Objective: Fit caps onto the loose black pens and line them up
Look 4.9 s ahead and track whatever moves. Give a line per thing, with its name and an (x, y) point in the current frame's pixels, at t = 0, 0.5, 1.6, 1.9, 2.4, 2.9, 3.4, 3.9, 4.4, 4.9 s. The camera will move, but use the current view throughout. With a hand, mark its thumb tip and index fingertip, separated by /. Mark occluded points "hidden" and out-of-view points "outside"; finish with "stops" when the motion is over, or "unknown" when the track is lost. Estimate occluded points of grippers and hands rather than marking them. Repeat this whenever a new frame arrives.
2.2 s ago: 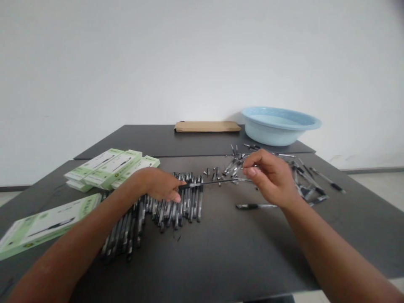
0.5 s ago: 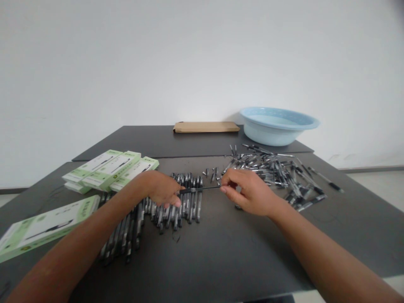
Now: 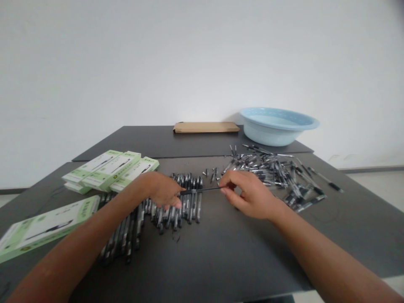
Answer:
thin black ink refill: (199, 190) (189, 191) hidden hidden hidden hidden hidden hidden hidden hidden
small silver pen tip: hidden hidden hidden hidden (218, 172) (210, 191) (208, 193) (205, 195) stops
right hand: (224, 192)/(224, 192) (221, 190)/(216, 178) (224, 175)/(223, 175) (218, 179)/(218, 178) (220, 174)/(220, 173) (216, 194)/(212, 192) (214, 196)/(210, 192) (210, 197)/(208, 194) stops

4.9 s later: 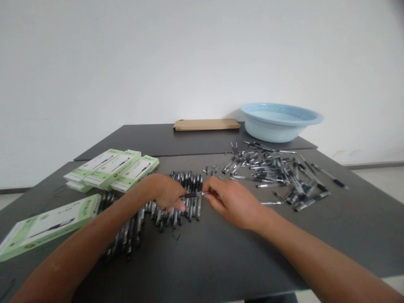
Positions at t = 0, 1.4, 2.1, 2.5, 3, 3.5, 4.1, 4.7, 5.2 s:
right hand: (209, 196)/(206, 195) (207, 199)/(206, 197) (205, 199)/(206, 197) (206, 201)/(204, 196) (205, 202)/(205, 197) stops

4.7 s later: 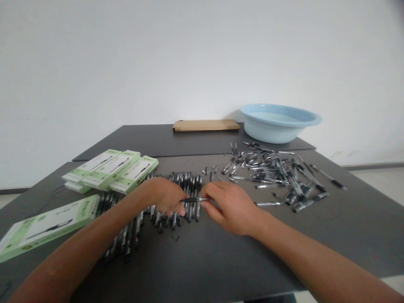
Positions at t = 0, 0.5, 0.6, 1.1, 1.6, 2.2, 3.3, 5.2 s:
right hand: (204, 204)/(205, 201) (204, 205)/(205, 202) (204, 206)/(205, 202) (204, 206)/(205, 202) (204, 206)/(205, 201) (204, 206)/(205, 202) (201, 211)/(203, 202) (198, 209)/(207, 209)

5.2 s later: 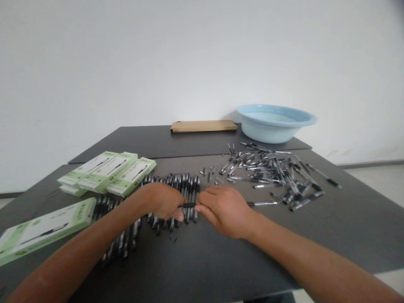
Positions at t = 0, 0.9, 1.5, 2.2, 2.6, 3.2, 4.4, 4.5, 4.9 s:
clear pen barrel with black grip: (182, 205) (179, 199) (178, 197) (179, 198) (181, 198) stops
clear and black pen cap: hidden hidden (213, 170) (212, 183) (211, 193) (209, 195) (205, 202) stops
left hand: (181, 218)/(181, 212) (177, 213)/(182, 205) (176, 210)/(179, 204) (178, 211)/(174, 211) (178, 213)/(175, 213) (180, 214)/(176, 215) stops
right hand: (196, 211)/(204, 210) (203, 195)/(200, 182) (217, 169)/(216, 169) (214, 187)/(215, 188) (213, 198)/(208, 195) (210, 201)/(205, 198) (201, 207)/(201, 203) stops

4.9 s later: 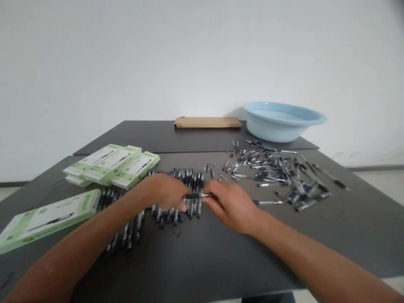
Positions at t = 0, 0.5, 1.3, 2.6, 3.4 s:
clear pen barrel with black grip: (186, 196) (185, 197) (186, 196) (218, 195) (202, 201)
clear and black pen cap: (207, 195) (207, 197) (209, 197) (220, 172) (204, 180)
right hand: (205, 200)/(207, 199) (204, 202)/(206, 201) (205, 201)/(206, 200) (217, 174)/(220, 180) (207, 193)/(202, 185)

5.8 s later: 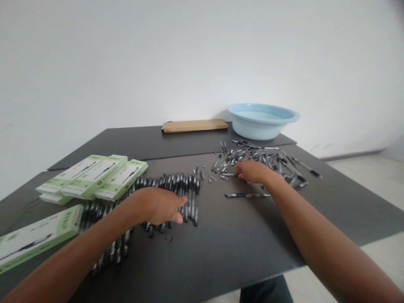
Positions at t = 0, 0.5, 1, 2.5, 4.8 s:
clear pen barrel with black grip: hidden hidden hidden (222, 164) (193, 191)
left hand: (180, 219)/(186, 199) (178, 219)/(186, 201) (178, 220)/(186, 203) (177, 221)/(183, 209) (188, 208)/(192, 184)
right hand: (242, 176)/(240, 174) (237, 163)/(237, 165) (229, 165)/(229, 169) (230, 165)/(227, 164) (204, 195)/(193, 182)

